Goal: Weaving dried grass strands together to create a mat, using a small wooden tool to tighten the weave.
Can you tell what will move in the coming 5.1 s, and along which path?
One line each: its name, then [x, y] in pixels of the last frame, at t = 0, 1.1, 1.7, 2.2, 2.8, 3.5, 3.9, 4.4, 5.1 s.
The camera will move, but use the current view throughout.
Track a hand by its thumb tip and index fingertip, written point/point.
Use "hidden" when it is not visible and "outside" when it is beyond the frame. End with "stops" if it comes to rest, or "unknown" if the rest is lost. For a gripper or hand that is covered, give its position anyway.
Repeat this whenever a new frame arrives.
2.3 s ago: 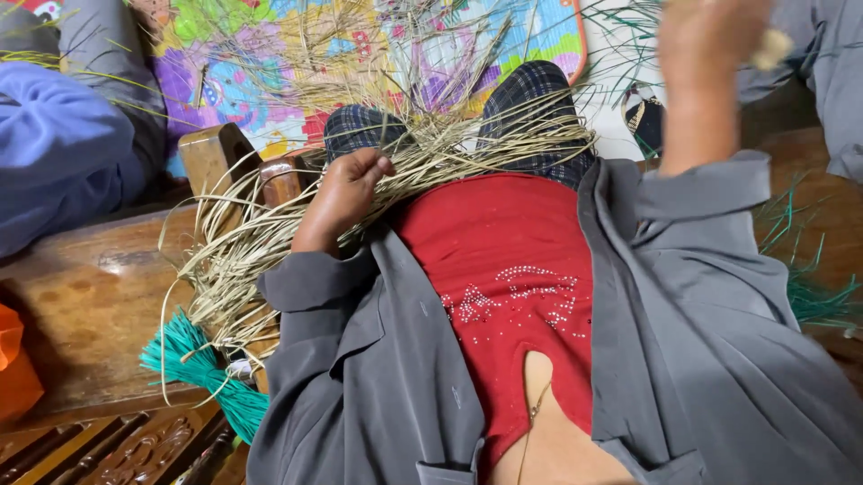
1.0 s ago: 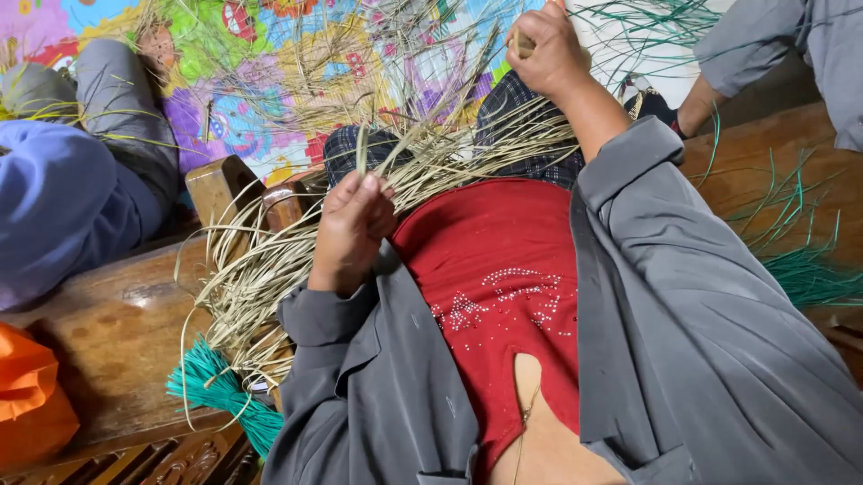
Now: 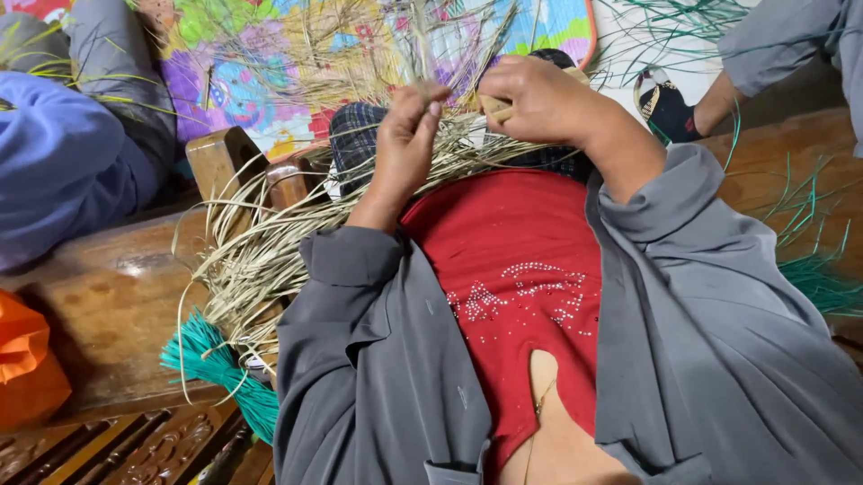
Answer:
small flat wooden tool: [499, 106] [484, 128] [494, 108] [480, 125] [476, 108] [478, 105] [471, 98] [478, 84] [471, 88]
small bunch of dried grass strands: [423, 78] [429, 116] [439, 125] [413, 112] [418, 108] [419, 108] [420, 111] stops
left hand: [436, 110]/[448, 94] [455, 129]/[450, 135] [463, 140]/[460, 150] [440, 117]/[436, 122] [444, 118]/[436, 124] [441, 113]/[439, 117] [443, 118]/[439, 123] [448, 125]/[443, 136] [448, 125]/[444, 130]
right hand: [498, 115]/[509, 114] [449, 108]/[450, 110] [469, 67]/[462, 67] [439, 108]/[437, 108] [446, 100]/[439, 104] [445, 106]/[446, 105] [449, 101]/[449, 105] [460, 84]/[460, 90] [452, 89]/[455, 95]

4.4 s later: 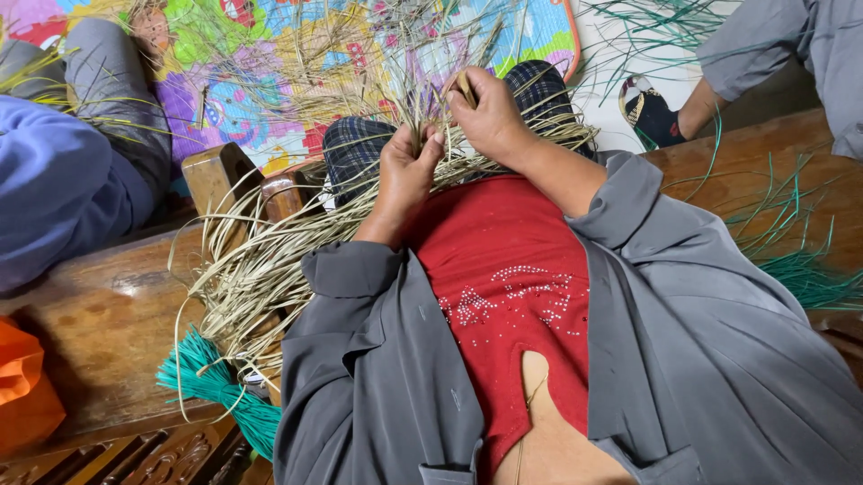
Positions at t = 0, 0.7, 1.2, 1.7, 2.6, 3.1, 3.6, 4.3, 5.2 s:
small flat wooden tool: [468, 92] [461, 96] [497, 54] [541, 50] [610, 42] [686, 46] [614, 72] [462, 126] [469, 132]
small bunch of dried grass strands: [417, 124] [413, 122] [417, 134] [382, 143] [227, 156] [142, 175] [263, 117] [406, 118] [409, 128]
left hand: [440, 131]/[435, 142] [439, 132]/[436, 136] [447, 149]/[441, 156] [410, 148]/[404, 157] [220, 171]/[221, 176] [144, 170]/[161, 190] [290, 106]/[294, 115] [408, 146]/[399, 157] [414, 158]/[416, 163]
right hand: [449, 92]/[450, 97] [442, 97]/[446, 102] [479, 48]/[480, 55] [530, 10]/[529, 17] [612, 26]/[609, 22] [660, 80]/[676, 60] outside [428, 150]/[425, 131] [435, 145]/[443, 146]

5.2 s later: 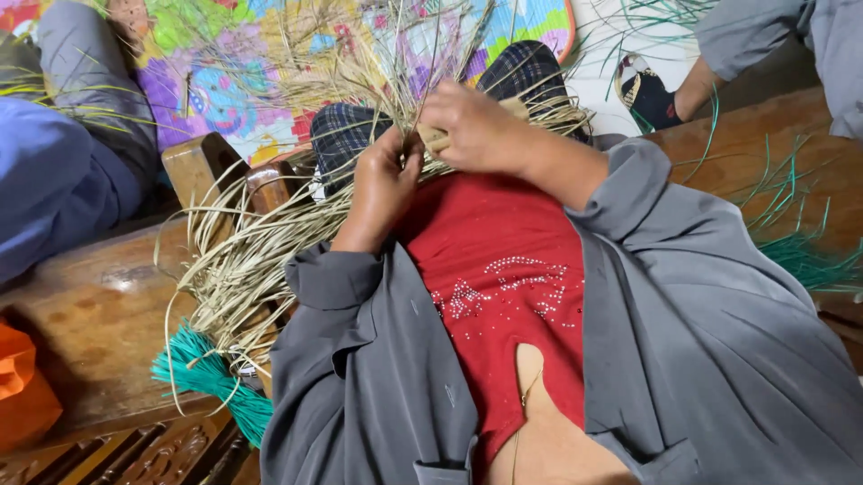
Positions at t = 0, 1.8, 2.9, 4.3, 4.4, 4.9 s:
small flat wooden tool: [468, 124] hidden [477, 80] [471, 132] [470, 133] [451, 114]
small bunch of dried grass strands: [406, 121] [356, 132] [387, 142] [410, 131] [410, 130] [396, 136]
left hand: [412, 152]/[414, 158] [388, 142]/[381, 150] [414, 157]/[404, 164] [420, 161]/[413, 166] [416, 164]/[415, 164] [422, 153]/[422, 158]

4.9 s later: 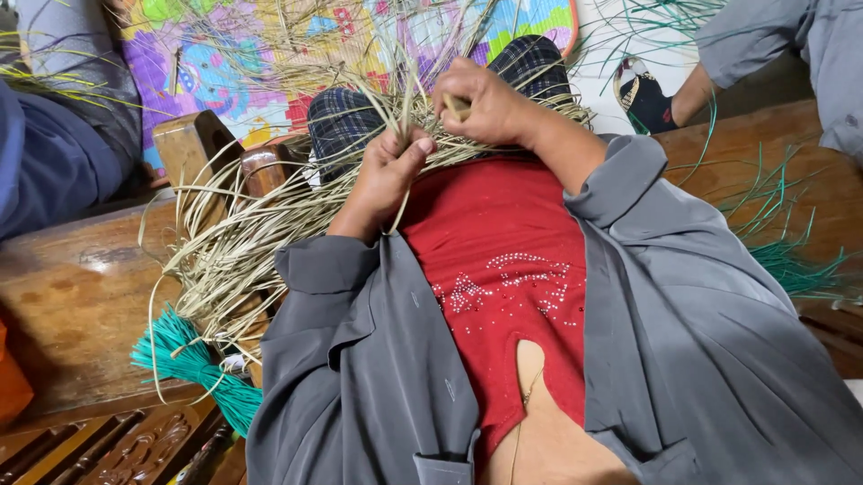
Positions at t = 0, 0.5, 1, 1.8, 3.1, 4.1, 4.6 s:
small flat wooden tool: [458, 105] [519, 41] [596, 55] [599, 19] [471, 97] [614, 9] [517, 78]
small bunch of dried grass strands: [402, 124] [361, 129] [307, 119] [207, 112] [343, 72] [346, 99] [396, 111]
left hand: [429, 142]/[428, 148] [388, 135]/[389, 143] [303, 113]/[307, 122] [249, 106]/[245, 118] [356, 87]/[370, 76] [348, 116]/[346, 131] [366, 142]/[372, 140]
right hand: [448, 116]/[441, 119] [509, 49]/[521, 50] [589, 61]/[603, 61] [599, 24]/[601, 29] [455, 85]/[437, 83] [519, 38]/[517, 40] [481, 94]/[467, 84]

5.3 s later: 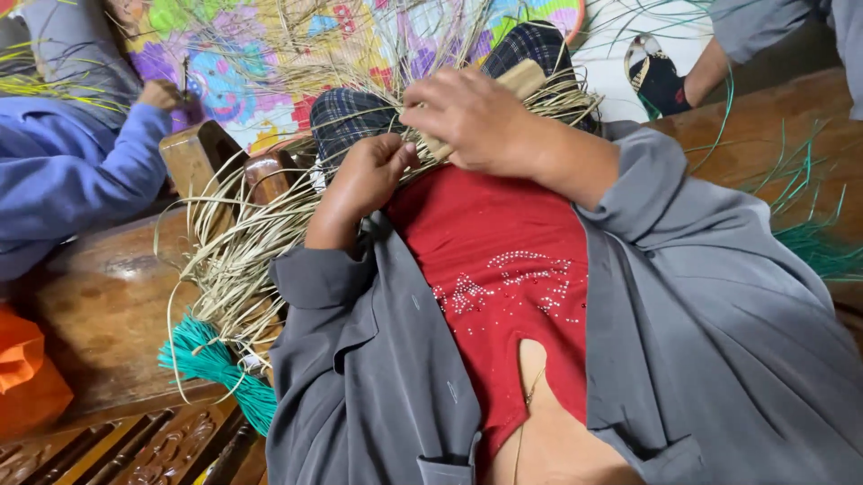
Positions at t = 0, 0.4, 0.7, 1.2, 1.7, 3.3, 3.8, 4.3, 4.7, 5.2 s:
small flat wooden tool: [485, 108] [467, 98] [490, 95] [489, 112] [484, 119] [571, 12] [454, 109] [493, 42] [596, 2] [663, 114]
small bunch of dried grass strands: [410, 132] [413, 121] [416, 118] [415, 126] [412, 125] [191, 140] [421, 101] [375, 99] [239, 111] [96, 147]
left hand: [413, 146]/[402, 170] [404, 136]/[403, 148] [408, 137]/[402, 147] [426, 138]/[394, 158] [428, 137]/[400, 160] [202, 131]/[206, 124] [436, 114]/[415, 133] [401, 112]/[389, 119] [251, 113]/[252, 130] [131, 137]/[142, 156]
right hand: [453, 130]/[414, 122] [450, 102]/[439, 102] [451, 107]/[439, 100] [450, 138]/[427, 121] [432, 142]/[426, 127] [535, 13]/outside [443, 118]/[458, 110] [479, 52]/[479, 53] [580, 12]/[587, 19] [681, 35]/[689, 46]

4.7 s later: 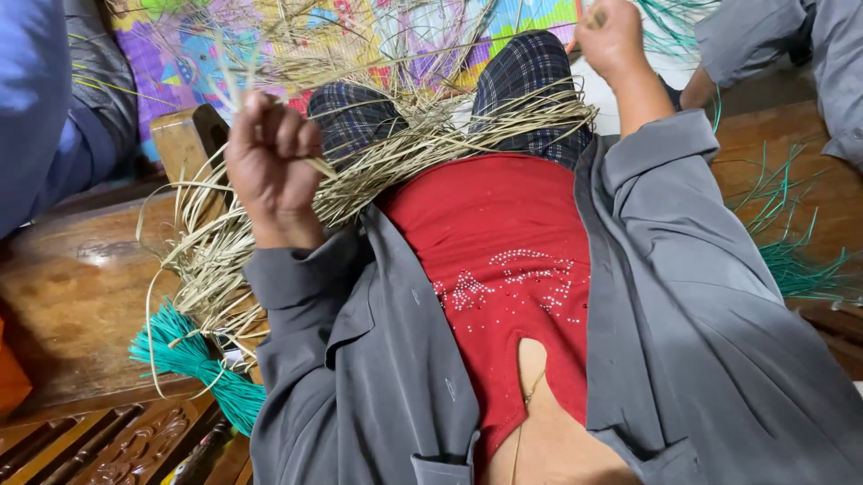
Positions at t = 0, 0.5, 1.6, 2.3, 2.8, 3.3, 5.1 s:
small flat wooden tool: [597, 18] [653, 130] [491, 42] [470, 76] [443, 83] hidden hidden
small bunch of dried grass strands: [240, 97] [87, 123] [467, 99] [442, 105] [438, 104] [421, 99] hidden
left hand: [257, 98]/[258, 115] [129, 114]/[139, 134] [476, 128]/[459, 140] [433, 131]/[423, 144] [443, 124]/[431, 141] [404, 119]/[414, 127] unknown
right hand: [582, 26]/[588, 32] [674, 55]/[681, 66] [456, 76]/[458, 79] [450, 78]/[446, 69] [433, 77]/[461, 106] outside/[539, 27] unknown

